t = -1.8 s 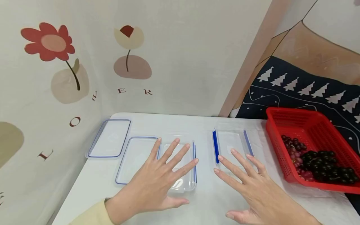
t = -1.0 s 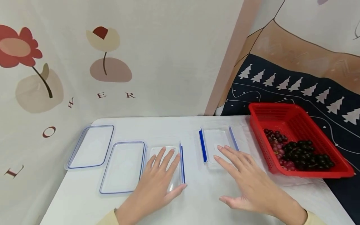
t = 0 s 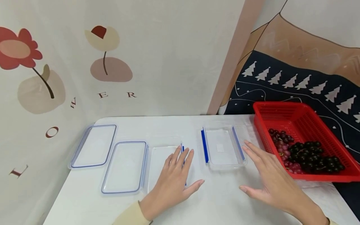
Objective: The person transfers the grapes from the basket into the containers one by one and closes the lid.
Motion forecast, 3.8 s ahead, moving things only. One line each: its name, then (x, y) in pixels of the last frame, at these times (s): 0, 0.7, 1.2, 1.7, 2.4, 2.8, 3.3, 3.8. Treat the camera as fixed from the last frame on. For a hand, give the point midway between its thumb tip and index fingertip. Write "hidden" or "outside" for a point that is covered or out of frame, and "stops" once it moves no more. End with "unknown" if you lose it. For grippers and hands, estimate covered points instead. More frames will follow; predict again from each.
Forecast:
left hand: (193, 166) (198, 162) (203, 158) (207, 158) (208, 158) (209, 160) (208, 159) (207, 157)
right hand: (235, 167) (248, 161) (254, 157) (261, 154) (272, 149) (279, 148) (287, 146) (296, 144)

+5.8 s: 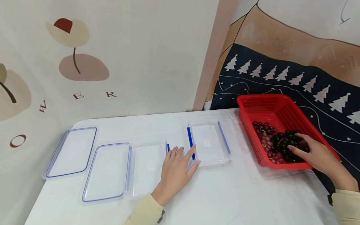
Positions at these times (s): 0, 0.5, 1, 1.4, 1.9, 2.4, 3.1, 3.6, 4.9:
bunch of black grapes: (295, 145) (300, 143) (305, 141) (308, 135) (299, 135) (284, 133) (266, 132) (250, 133) (222, 139)
right hand: (290, 140) (306, 139) (324, 134) (329, 128) (313, 127) (300, 125) (278, 122) (259, 121) (226, 126)

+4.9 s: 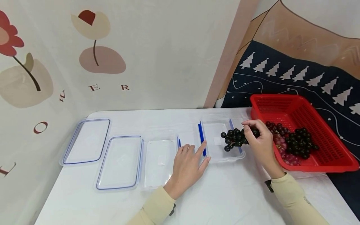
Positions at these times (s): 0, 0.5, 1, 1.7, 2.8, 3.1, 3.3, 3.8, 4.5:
bunch of black grapes: (237, 137) (229, 142) (223, 145) (217, 146) (219, 143) (218, 143) (217, 142) (218, 139) (216, 139)
right hand: (240, 125) (229, 128) (221, 129) (211, 129) (215, 137) (213, 136) (212, 134) (212, 124) (212, 120)

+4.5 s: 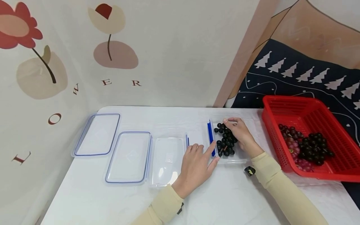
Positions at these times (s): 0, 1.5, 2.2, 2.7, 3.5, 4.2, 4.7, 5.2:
bunch of black grapes: (226, 139) (223, 138) (223, 139) (218, 141) stops
right hand: (222, 119) (224, 129) (221, 136) (215, 141) (216, 137) (224, 133) (228, 131) (233, 129)

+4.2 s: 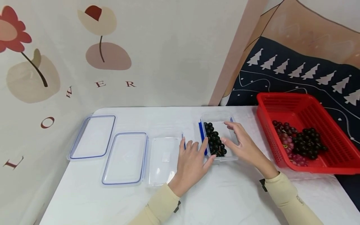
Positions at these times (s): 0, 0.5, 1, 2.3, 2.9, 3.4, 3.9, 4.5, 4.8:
right hand: (219, 131) (222, 129) (227, 126) (243, 126) (252, 126) (258, 127) (263, 124) (275, 121) (281, 120)

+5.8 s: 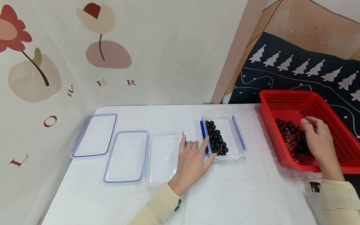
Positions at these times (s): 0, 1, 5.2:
right hand: (303, 119) (317, 124) unknown

